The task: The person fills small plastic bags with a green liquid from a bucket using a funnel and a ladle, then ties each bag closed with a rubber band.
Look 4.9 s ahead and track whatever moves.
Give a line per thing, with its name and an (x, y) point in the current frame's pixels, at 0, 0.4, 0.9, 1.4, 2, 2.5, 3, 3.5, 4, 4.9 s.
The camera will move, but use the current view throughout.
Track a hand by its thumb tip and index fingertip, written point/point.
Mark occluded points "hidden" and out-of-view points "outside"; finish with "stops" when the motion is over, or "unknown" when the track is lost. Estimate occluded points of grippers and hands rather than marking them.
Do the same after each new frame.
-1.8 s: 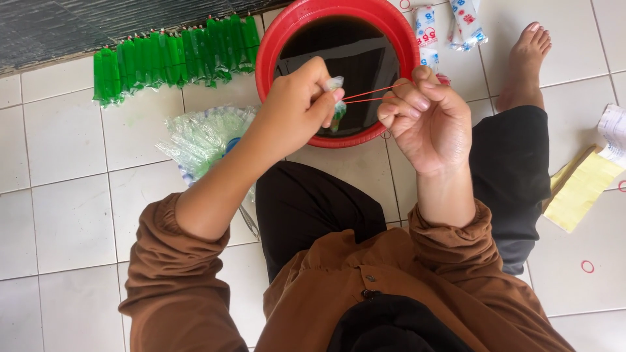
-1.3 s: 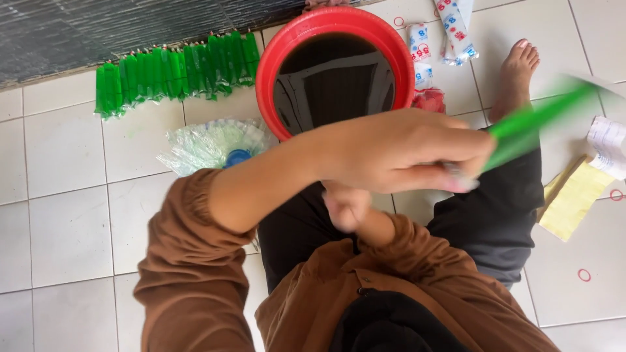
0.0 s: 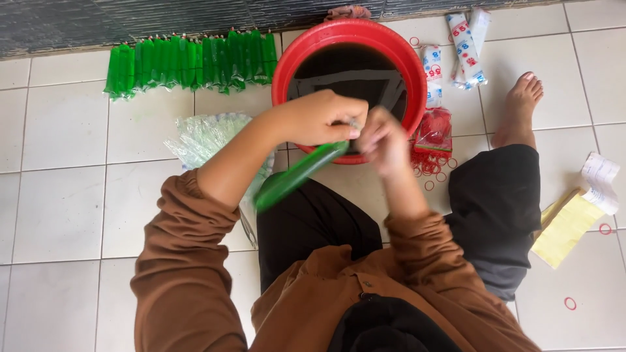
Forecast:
tube bag of green liquid: (301, 173) (308, 155) (431, 69) (373, 95) (391, 174) (396, 166) (370, 166) (367, 178) (368, 173) (373, 186)
red rubber band: hidden (360, 124) (369, 108) (377, 123) (387, 140) (403, 151) (379, 161) (377, 157) (364, 154) hidden
left hand: (357, 130)/(353, 128) (354, 130)/(344, 131) (361, 115)/(365, 111) (356, 122)/(350, 120) (379, 160)/(380, 165) (394, 181)/(394, 187) (366, 164)/(369, 170) (366, 170)/(366, 172) (359, 164)/(357, 164) (373, 169)/(365, 174)
right hand: (372, 139)/(375, 134) (373, 135)/(377, 133) (373, 153)/(384, 151) (352, 168)/(358, 166) (397, 128)/(395, 121) (411, 137)/(418, 124) (374, 169)/(384, 117) (365, 168)/(385, 116) (365, 157)/(373, 106) (373, 177)/(370, 153)

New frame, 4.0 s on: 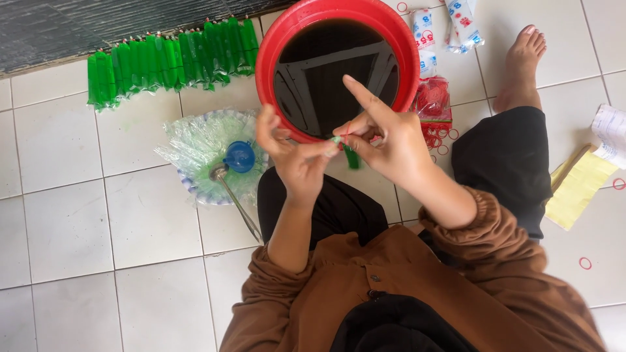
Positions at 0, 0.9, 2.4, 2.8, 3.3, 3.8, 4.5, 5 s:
tube bag of green liquid: (350, 155) (359, 167) (343, 172) (350, 149) (345, 154) (351, 171) (378, 153) (352, 153)
red rubber band: (343, 136) hidden (345, 139) (348, 139) (352, 139) (357, 139) (375, 121) (366, 146)
left hand: (341, 147)/(338, 147) (355, 151)/(348, 156) (339, 137)/(340, 121) (358, 147)/(350, 128) (365, 157)/(360, 134) (362, 154)/(360, 133) (378, 144)/(373, 134) (358, 138)/(366, 135)
right hand: (346, 138)/(345, 83) (359, 159)/(353, 134) (351, 150)/(349, 152) (357, 137)/(346, 133) (352, 147)/(353, 145) (363, 145)/(365, 151) (373, 121)/(362, 108) (358, 149)/(357, 137)

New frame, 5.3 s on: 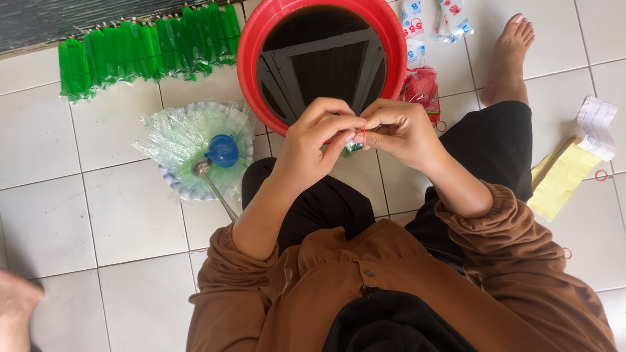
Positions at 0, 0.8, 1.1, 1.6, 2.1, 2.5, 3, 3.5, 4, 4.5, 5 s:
tube bag of green liquid: (352, 146) (349, 150) (342, 165) (348, 168) (357, 165) (349, 175) (360, 170) (360, 164) (363, 162) (388, 182) (361, 168)
red rubber band: (364, 137) (355, 137) (358, 150) hidden hidden hidden hidden hidden hidden hidden hidden
left hand: (351, 127)/(364, 124) (341, 135)/(350, 137) (354, 141)/(351, 149) (358, 147)/(356, 155) (344, 147)/(341, 156) (360, 147)/(363, 148) (355, 137)/(356, 143) (358, 135)/(359, 130) (363, 136)/(365, 136) (348, 174)/(350, 182) (316, 144)/(337, 144)
right hand: (354, 139)/(358, 134) (354, 140)/(355, 140) (352, 154)/(353, 152) (354, 159)/(359, 155) (354, 154)/(356, 155) (356, 152)/(361, 156) (354, 145)/(361, 148) (358, 138)/(364, 143) (363, 142)/(367, 140) (371, 164)/(372, 164) (345, 165)/(351, 161)

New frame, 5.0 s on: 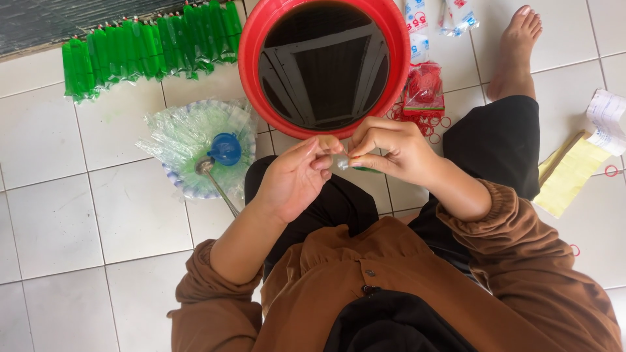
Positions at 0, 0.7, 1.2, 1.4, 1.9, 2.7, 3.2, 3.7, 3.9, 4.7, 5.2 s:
tube bag of green liquid: (362, 166) (354, 173) (352, 176) (364, 164) (377, 170) (340, 146) (293, 136) (195, 52) (199, 47) hidden hidden
red rubber band: hidden hidden (343, 146) (348, 143) (332, 132) (309, 117) (278, 98) hidden hidden hidden hidden
metal ladle: (220, 191) (220, 191) (220, 191) (220, 191) (220, 191) (220, 191) (220, 191) (217, 196) (215, 199) (209, 208) (215, 199)
left hand: (316, 142)/(337, 141) (323, 150)/(333, 127) (340, 143)/(334, 121) (346, 144)/(340, 120) (350, 149)/(360, 151) (315, 135)/(294, 87) (309, 162)/(298, 145) (207, 71)/(191, 61) (210, 64)/(191, 55) (229, 171)/(223, 164) (257, 201)/(263, 199)
right hand: (346, 163)/(352, 159) (335, 163)/(338, 160) (346, 151)/(343, 144) (349, 144)/(346, 138) (357, 151)/(360, 145) (344, 169)/(329, 158) (343, 158)/(333, 132) (375, 150)/(366, 132) (383, 150)/(375, 138) (354, 158)/(343, 143) (301, 210)/(293, 202)

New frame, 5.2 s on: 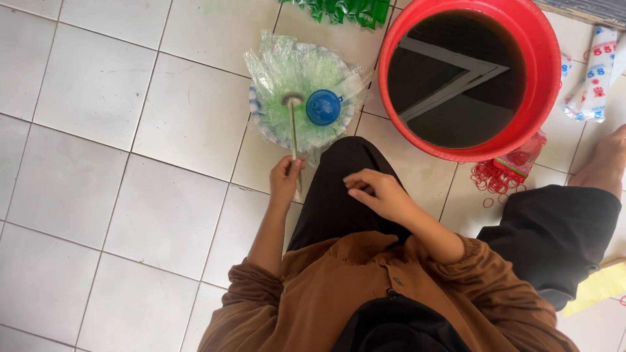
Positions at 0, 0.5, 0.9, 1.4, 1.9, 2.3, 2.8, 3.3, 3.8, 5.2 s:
metal ladle: (294, 142) (369, 103) (305, 86) (448, 74) (594, 139) outside outside outside outside outside
blue funnel: (324, 108) (324, 108) (315, 109) (392, 84) (578, 116) outside outside outside outside (553, 140)
clear plastic tube bag: hidden hidden hidden (254, 71) (344, 38) (481, 84) (505, 154) (501, 154) (508, 155) (447, 167)
left hand: (299, 161)/(304, 162) (327, 141)/(330, 141) (291, 106)/(281, 96) (292, 89)/(288, 87) (342, 43)/(338, 36) (484, 93)/(488, 61) (516, 160)/(511, 133) (515, 160)/(505, 140) (505, 162)/(511, 149) (461, 146)/(459, 138)
right hand: (351, 191)/(346, 180) (355, 112)/(349, 104) (314, 115)/(310, 103) (407, 95)/(409, 90) (525, 142)/(531, 143) (531, 154)/(558, 115) (536, 149)/(620, 113) (526, 147)/(599, 120) (523, 147)/(597, 118) (538, 161)/(545, 122)

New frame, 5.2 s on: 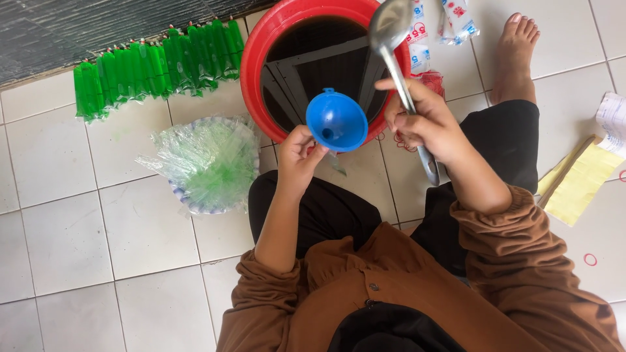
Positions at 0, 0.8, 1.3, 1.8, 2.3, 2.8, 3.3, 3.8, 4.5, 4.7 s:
metal ladle: (404, 93) (369, 105) (386, 121) (389, 116) (369, 152) (383, 106) (376, 116) (381, 130) (379, 110) (384, 111)
blue funnel: (336, 122) (338, 147) (317, 144) (330, 136) (335, 137) (327, 132) (337, 129) stops
clear plastic tube bag: (335, 162) (349, 178) (346, 172) (343, 167) (342, 169) (342, 166) stops
left hand: (333, 141)/(330, 135) (339, 166)/(347, 153) (327, 156)/(338, 150) (334, 153)/(340, 151) (335, 153)/(341, 150) (333, 148)/(340, 146) (339, 148)/(344, 144) (342, 151)/(343, 139) (340, 152)/(340, 136) (340, 153)/(339, 135)
right hand: (391, 121)/(378, 88) (381, 116)/(369, 113) (390, 138)/(383, 114) (398, 124)/(393, 111) (397, 170)/(372, 151) (406, 122)/(392, 110) (394, 127)/(389, 118) (412, 148)/(396, 135) (413, 128)/(392, 114) (408, 130)/(395, 118)

